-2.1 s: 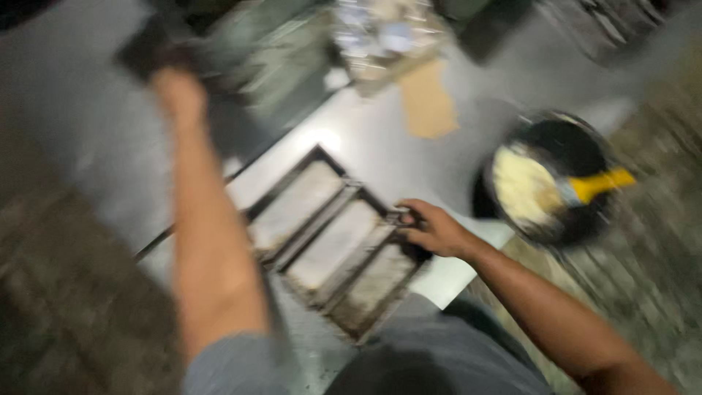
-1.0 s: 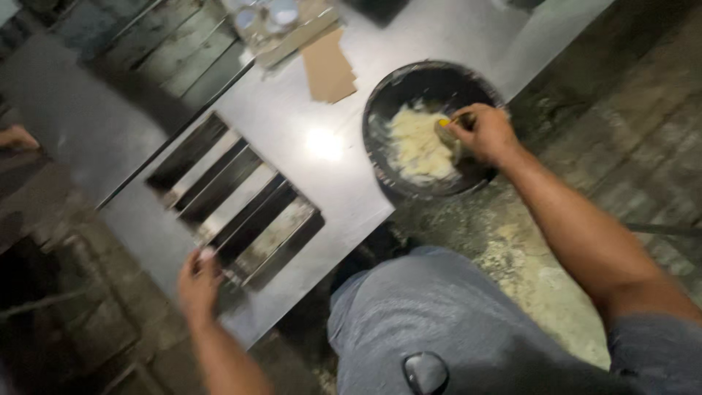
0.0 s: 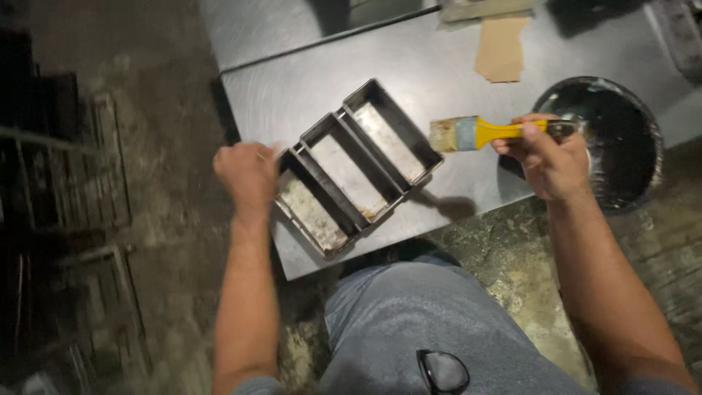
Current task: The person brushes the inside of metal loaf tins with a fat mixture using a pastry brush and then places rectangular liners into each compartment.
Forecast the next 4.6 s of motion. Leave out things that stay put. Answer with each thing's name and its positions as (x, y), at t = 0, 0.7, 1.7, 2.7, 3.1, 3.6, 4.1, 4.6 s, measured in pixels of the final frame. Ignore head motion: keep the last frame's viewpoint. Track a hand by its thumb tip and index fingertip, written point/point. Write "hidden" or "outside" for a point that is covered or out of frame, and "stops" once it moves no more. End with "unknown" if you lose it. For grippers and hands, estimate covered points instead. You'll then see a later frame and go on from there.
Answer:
three-compartment metal loaf tin: (351, 170) (334, 189) stops
yellow-handled pastry brush: (488, 132) (372, 138) (380, 152) (375, 129) (388, 179) (380, 127) (412, 196) (422, 200)
left hand: (293, 160)/(275, 147) (324, 166)/(278, 149) (323, 166)/(285, 145) (326, 169)/(287, 147) (324, 167)/(286, 144) (328, 166)/(293, 143) (331, 164)/(295, 140) (341, 169)/(304, 146)
right hand: (531, 123)/(517, 123) (391, 150)/(380, 136) (399, 163)/(391, 150) (403, 154)/(385, 144) (398, 175)/(390, 169) (401, 122)/(396, 125) (412, 171)/(412, 177) (392, 180)/(409, 181)

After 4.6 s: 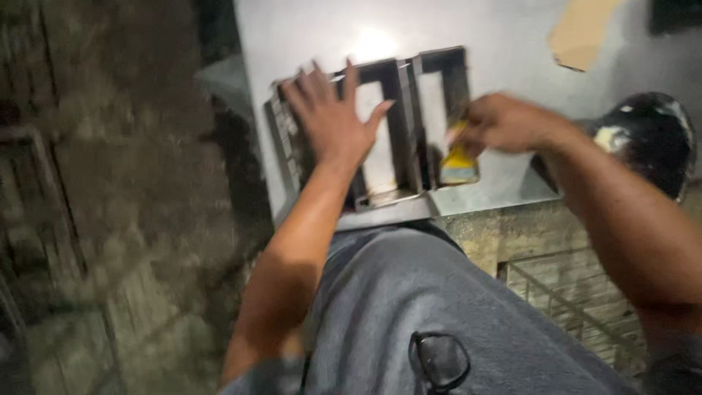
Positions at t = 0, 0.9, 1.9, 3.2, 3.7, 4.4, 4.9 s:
yellow-handled pastry brush: (458, 157) (436, 159) (662, 164) (374, 88) (393, 142) (382, 85) (361, 104)
left hand: (390, 99)/(349, 55) (394, 99)/(356, 54) (367, 82)/(304, 31) (303, 106)/(259, 78) (304, 104)/(258, 75) stops
right hand: (447, 129)/(459, 134) (436, 158)/(447, 159) (664, 176)/(670, 173) (389, 118)/(383, 101) (404, 148)/(397, 136) (400, 116)/(384, 106) (389, 136)/(376, 116)

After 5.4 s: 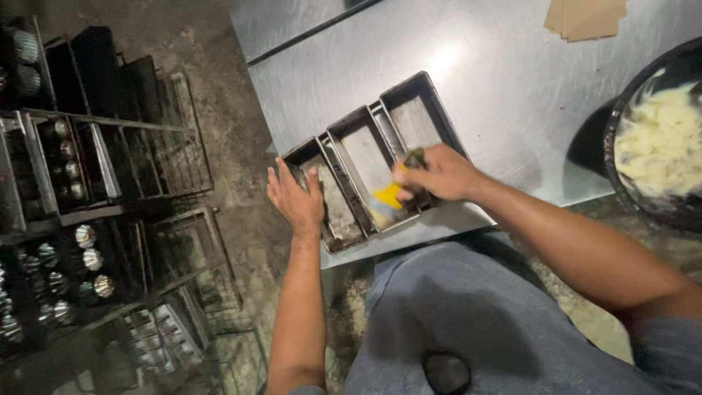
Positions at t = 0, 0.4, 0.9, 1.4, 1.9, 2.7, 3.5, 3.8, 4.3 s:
yellow-handled pastry brush: (391, 194) (388, 184) (399, 194) (366, 142) (377, 205) outside outside (415, 178) (316, 183)
left hand: (314, 167)/(277, 157) (320, 166)/(282, 156) (317, 172)/(293, 155) (325, 171)/(301, 154) (332, 171)/(311, 153) (283, 174)/(260, 166) (280, 216)/(279, 219) (309, 194)/(304, 187) (317, 186)/(315, 183)
right hand: (392, 167)/(394, 174) (387, 170)/(390, 164) (388, 179)/(400, 178) (370, 174)/(383, 158) (380, 218)/(385, 218) outside outside (449, 186)/(447, 170) (345, 199)/(329, 184)

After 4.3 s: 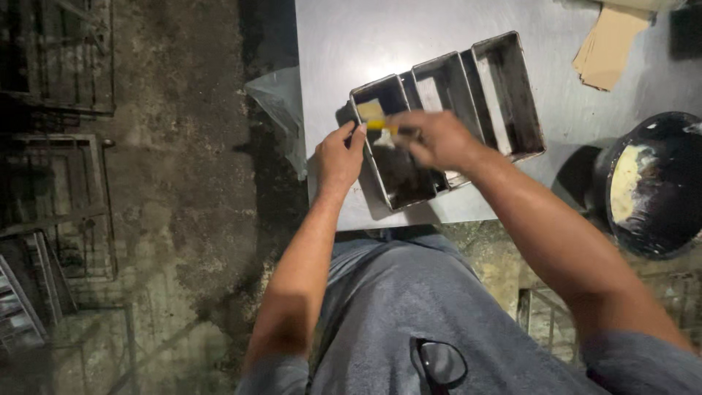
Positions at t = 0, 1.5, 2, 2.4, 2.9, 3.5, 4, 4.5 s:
three-compartment metal loaf tin: (448, 121) (445, 133) (448, 127) (439, 120) (445, 115) (448, 122) (446, 127) (450, 138)
yellow-handled pastry brush: (378, 124) (406, 127) (404, 118) (425, 157) (450, 91) (386, 154) (335, 133) (319, 176)
left hand: (363, 129)/(352, 125) (357, 138)/(338, 107) (356, 135)/(339, 105) (340, 126)/(327, 99) (345, 122)/(332, 103) (361, 138)/(343, 109) (370, 132)/(353, 107) (380, 129)/(368, 108)
right hand: (406, 151)/(391, 129) (416, 143)/(396, 137) (407, 144)/(398, 121) (399, 141)/(394, 136) (407, 105)/(401, 101) (397, 162)/(411, 164) (383, 136)/(407, 132) (380, 174)/(390, 157)

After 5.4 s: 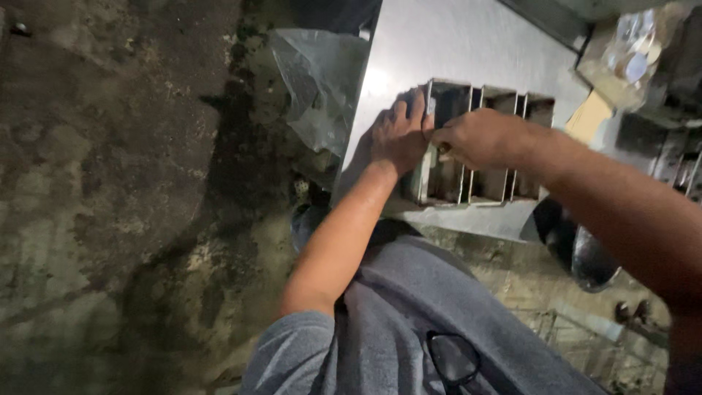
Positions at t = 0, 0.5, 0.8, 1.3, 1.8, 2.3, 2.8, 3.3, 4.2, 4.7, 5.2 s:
three-compartment metal loaf tin: (490, 145) (476, 144) (473, 117) (519, 144) (591, 161) (591, 161) (486, 144) (504, 142) stops
yellow-handled pastry brush: (441, 148) outside (607, 273) (632, 262) (615, 255) stops
brown rectangular paper liner: (589, 117) (589, 117) (589, 117) (589, 117) (589, 117) (589, 117) (595, 101) (588, 107) (612, 113) (594, 155) (578, 148)
left hand: (428, 118)/(416, 88) (399, 134)/(399, 91) (410, 174)/(409, 139) (494, 198)/(480, 165) (608, 175)/(593, 143) (423, 210)/(411, 205) (397, 190)/(374, 168) (414, 207)/(398, 190) (420, 220)/(408, 207) (558, 215)/(551, 154) (513, 144)/(520, 134)
right hand: (436, 171)/(434, 160) outside (656, 293)/(658, 298) (695, 283)/outside (586, 163)/(596, 138) (580, 139)/(580, 137) (567, 135)/(569, 129) (583, 127)/(593, 111) (586, 129)/(593, 129) (589, 144)/(579, 142) (539, 166)/(530, 145)

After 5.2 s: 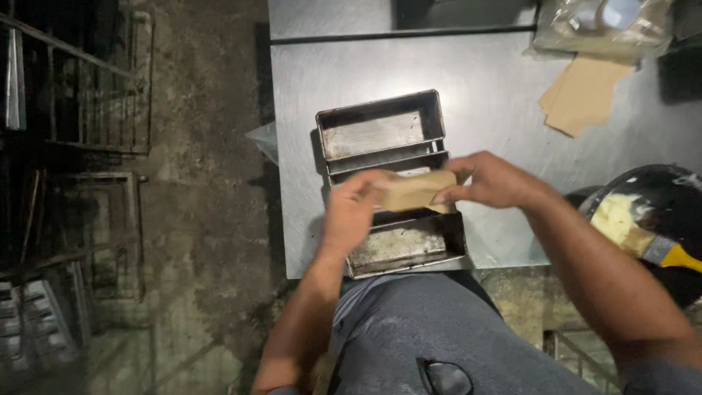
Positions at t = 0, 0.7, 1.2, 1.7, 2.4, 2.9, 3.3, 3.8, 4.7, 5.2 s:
brown rectangular paper liner: (415, 191) (377, 129) (370, 118) (382, 123) (391, 137) stops
brown rectangular paper liner: (584, 94) (584, 94) (584, 94) (584, 94) (584, 94) (579, 94) (592, 88) (483, 188) (409, 181) (396, 178)
left hand: (387, 192)/(395, 181) (332, 137)/(326, 143) (355, 174)/(330, 140) (373, 181)/(334, 149) (399, 181)/(374, 159) (359, 210)/(344, 199) (394, 209)/(385, 198) (440, 199)/(441, 194) (362, 195)/(354, 198) (370, 198)/(344, 182)
right hand: (438, 200)/(439, 178) (415, 119)/(426, 115) (414, 168)/(417, 130) (403, 163)/(417, 135) (536, 133)/(539, 133) (591, 90)/(592, 86) (581, 100)/(596, 77) (491, 214)/(508, 194) (444, 169)/(450, 162) (440, 185)/(454, 158)

